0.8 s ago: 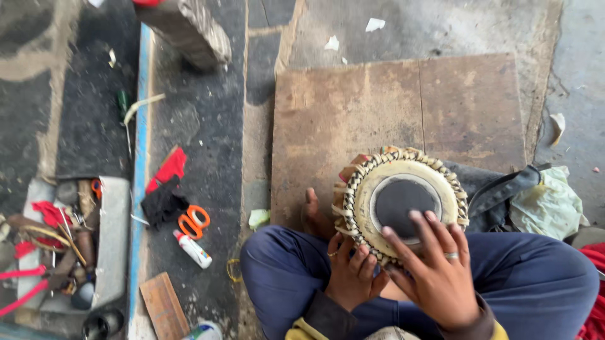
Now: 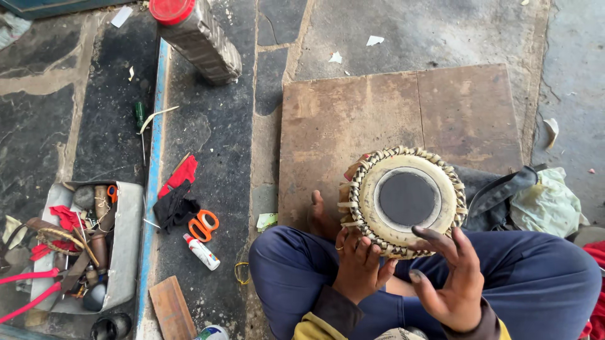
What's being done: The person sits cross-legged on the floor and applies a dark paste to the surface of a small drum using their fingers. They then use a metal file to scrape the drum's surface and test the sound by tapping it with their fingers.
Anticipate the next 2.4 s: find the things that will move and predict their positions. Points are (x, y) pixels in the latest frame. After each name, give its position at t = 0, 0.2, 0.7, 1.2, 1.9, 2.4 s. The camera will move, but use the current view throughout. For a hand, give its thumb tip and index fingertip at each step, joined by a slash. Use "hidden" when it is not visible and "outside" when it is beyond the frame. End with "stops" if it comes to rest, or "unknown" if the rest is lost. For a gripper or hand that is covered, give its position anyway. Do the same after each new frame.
small tabla drum with black center: (406, 200) (407, 201) (405, 201) (404, 205) (403, 209) (412, 212)
right hand: (411, 268)/(448, 224) (395, 262)/(407, 226) (394, 254)/(394, 223) (388, 246)/(425, 189) (386, 186)/(405, 141) (381, 216)/(364, 185)

